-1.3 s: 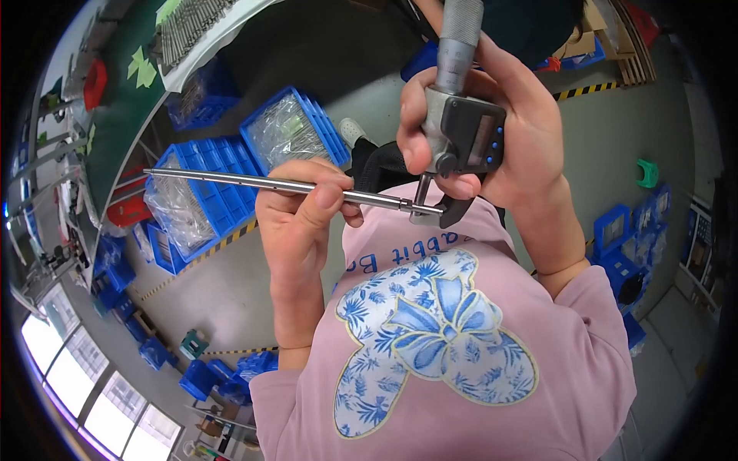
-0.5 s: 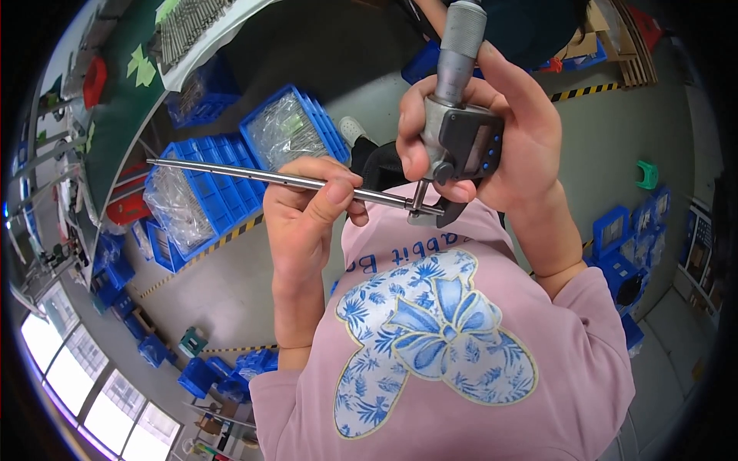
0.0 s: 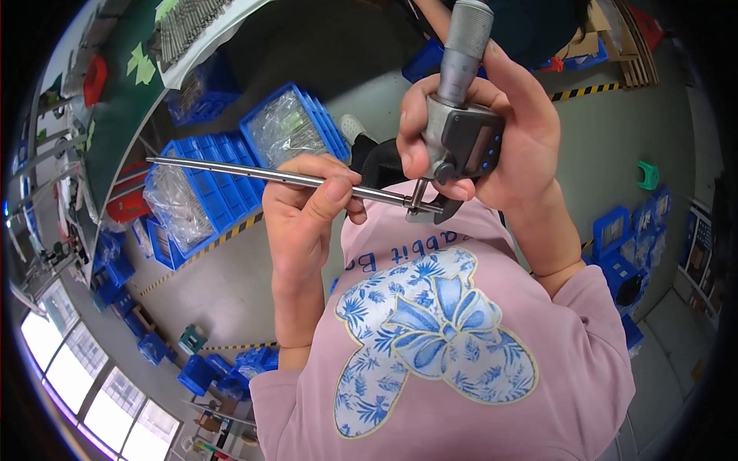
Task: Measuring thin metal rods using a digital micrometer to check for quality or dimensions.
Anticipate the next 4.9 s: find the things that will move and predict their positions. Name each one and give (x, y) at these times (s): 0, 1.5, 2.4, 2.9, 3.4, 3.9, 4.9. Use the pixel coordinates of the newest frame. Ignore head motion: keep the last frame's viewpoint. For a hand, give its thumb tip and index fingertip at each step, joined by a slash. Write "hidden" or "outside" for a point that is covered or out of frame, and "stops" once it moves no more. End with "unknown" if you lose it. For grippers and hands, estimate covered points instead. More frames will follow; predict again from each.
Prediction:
thin metal rod: (295, 179) (295, 175) (294, 180) (252, 199) (284, 203) (251, 158) (257, 188)
digital micrometer: (457, 136) (438, 124) (433, 133) (374, 70) (363, 66) (381, 92) (417, 98)
left hand: (338, 183)/(345, 179) (318, 178)/(329, 173) (319, 185)/(327, 179) (254, 228)/(267, 257) (258, 270)/(282, 284) (260, 157)/(272, 129) (299, 190)/(315, 177)
right hand: (501, 44)/(413, 114) (456, 49)/(412, 114) (457, 55)/(394, 118) (350, 71)/(348, 64) (340, 70)/(340, 65) (350, 101)/(355, 78) (430, 14)/(366, 81)

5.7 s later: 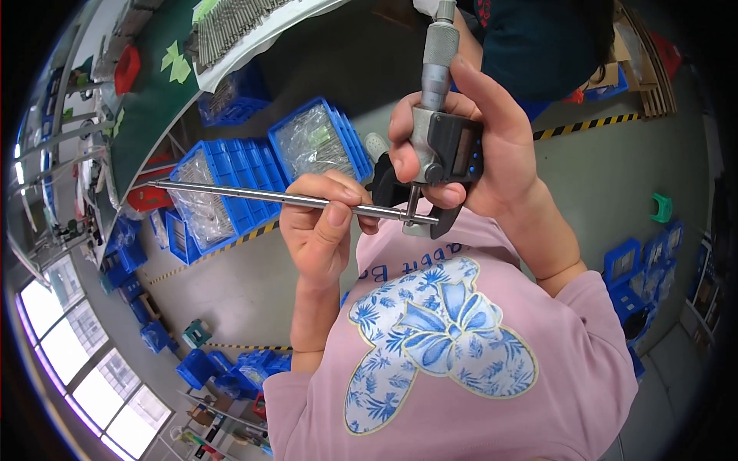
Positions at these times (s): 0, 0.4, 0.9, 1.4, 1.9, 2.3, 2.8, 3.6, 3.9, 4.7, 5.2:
thin metal rod: (294, 199) (294, 201) (289, 205) (291, 209) (291, 211) (290, 211) (287, 217) (295, 212) (300, 211) (306, 205) (306, 200)
digital micrometer: (441, 144) (430, 148) (435, 155) (430, 160) (429, 161) (432, 164) (425, 169) (434, 163) (442, 160) (446, 158) (457, 157)
left hand: (339, 203)/(349, 195) (328, 207)/(340, 196) (332, 213)/(340, 201) (332, 217)/(340, 204) (329, 217)/(337, 204) (331, 220)/(339, 207) (324, 223)/(333, 210) (328, 221)/(337, 207) (331, 221)/(340, 207) (339, 216)/(348, 203) (344, 210)/(354, 199)
right hand: (468, 58)/(397, 129) (458, 66)/(392, 136) (456, 77)/(392, 144) (467, 81)/(391, 156) (452, 83)/(388, 152) (470, 87)/(397, 156) (454, 86)/(381, 160) (462, 81)/(390, 153) (464, 83)/(403, 146) (474, 80)/(404, 144) (483, 82)/(416, 139)

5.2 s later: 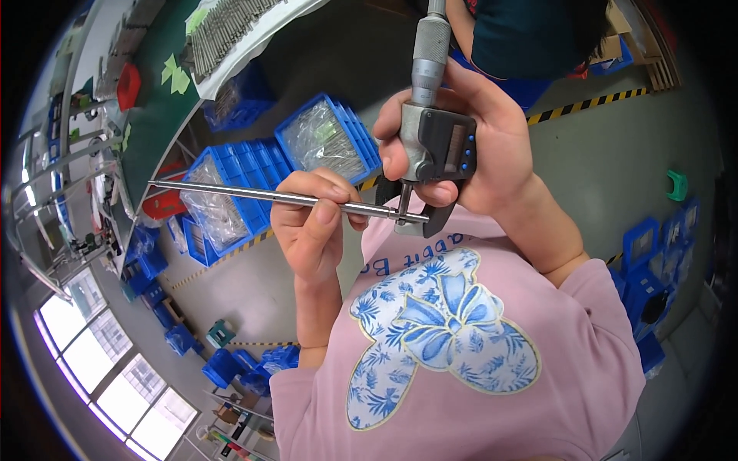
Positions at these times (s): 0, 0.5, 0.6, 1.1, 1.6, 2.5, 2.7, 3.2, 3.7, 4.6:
thin metal rod: (288, 197) (288, 201) (284, 205) (272, 181) (223, 134) (193, 115) (188, 111) (185, 113) (181, 118) (178, 123)
digital micrometer: (432, 139) (422, 147) (415, 149) (392, 128) (322, 75) (259, 46) (258, 47) (256, 49) (249, 47) (237, 56)
left hand: (325, 204)/(336, 192) (325, 208)/(334, 195) (321, 213)/(330, 199) (319, 186)/(325, 180) (259, 134)/(265, 130) unknown
right hand: (454, 58)/(385, 126) (446, 60)/(378, 138) (440, 61)/(367, 144) (408, 58)/(355, 123) (344, 10)/(291, 69) outside/(229, 48) outside/(229, 48) outside/(228, 49) outside/(222, 50) outside/(217, 61)

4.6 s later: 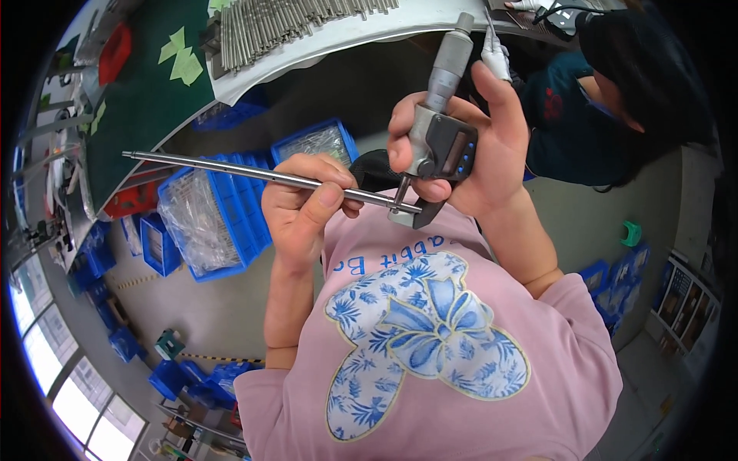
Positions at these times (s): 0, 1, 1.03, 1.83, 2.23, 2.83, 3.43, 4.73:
thin metal rod: (273, 175) (272, 187) (271, 188) (276, 197) (278, 198) (274, 191) (256, 174) (289, 208)
digital micrometer: (437, 142) (424, 151) (423, 152) (425, 162) (425, 164) (413, 158) (431, 162) (453, 154)
left hand: (335, 190)/(341, 179) (315, 200)/(324, 186) (315, 200)/(324, 187) (314, 211)/(322, 198) (315, 211)/(324, 198) (308, 204)/(315, 194) (304, 176)/(313, 166) (344, 223)/(345, 204)
right hand: (486, 63)/(400, 126) (456, 81)/(386, 134) (457, 81)/(386, 134) (457, 90)/(390, 146) (461, 91)/(387, 146) (446, 87)/(377, 143) (404, 189)/(402, 167) (483, 77)/(415, 136)

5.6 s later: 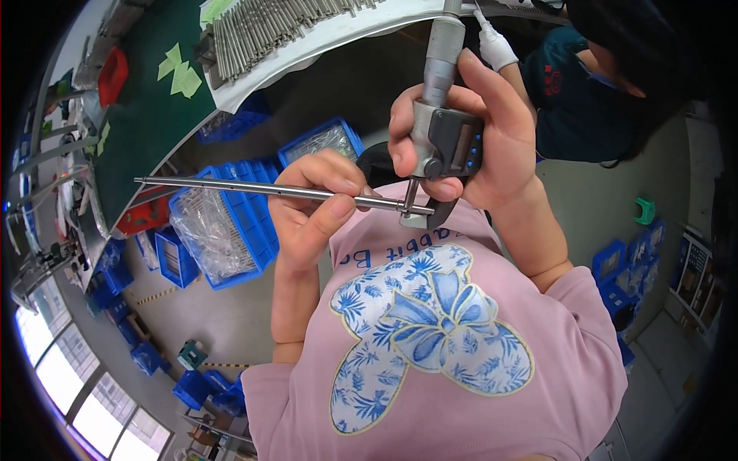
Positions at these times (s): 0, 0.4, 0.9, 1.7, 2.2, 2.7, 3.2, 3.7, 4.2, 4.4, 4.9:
thin metal rod: (287, 194) (286, 191) (288, 191) (286, 195) (291, 190) (285, 194) (220, 179) (298, 209) (316, 198) (326, 206) (324, 216)
digital micrometer: (442, 139) (442, 139) (432, 140) (429, 143) (436, 139) (425, 146) (396, 105) (391, 87) (435, 94) (447, 101) (443, 108)
right hand: (471, 54)/(400, 124) (477, 54)/(402, 124) (464, 57)/(389, 129) (461, 62)/(384, 132) (460, 64)/(401, 122) (447, 72)/(385, 139) (371, 107)/(367, 103) (371, 102)/(365, 87) (404, 105)/(403, 82) (418, 118)/(413, 87) (418, 130)/(408, 97)

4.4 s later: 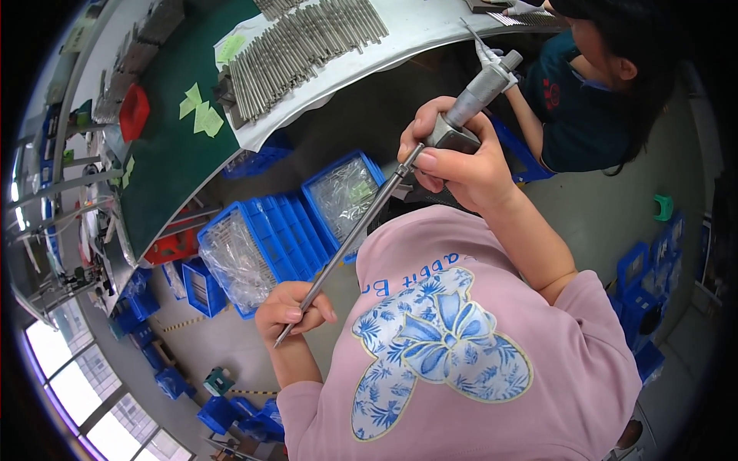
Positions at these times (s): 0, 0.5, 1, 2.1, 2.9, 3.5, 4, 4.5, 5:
thin metal rod: (349, 240) (348, 249) (342, 248) (421, 343) (388, 436) (360, 453) outside outside outside
digital micrometer: (449, 138) (445, 146) (437, 147) (425, 227) (296, 383) (277, 420) (292, 446) outside outside
left hand: (288, 314)/(330, 312) (291, 324)/(333, 315) (291, 303)/(314, 307) (435, 338)/(444, 336) (386, 435)/(385, 433) (360, 455)/(358, 453) outside outside outside
right hand: (424, 157)/(418, 128) (424, 169)/(413, 139) (408, 167)/(407, 140) (396, 228)/(398, 229) (284, 390)/(290, 388) (272, 426)/(277, 423) (287, 451)/(292, 449) outside outside

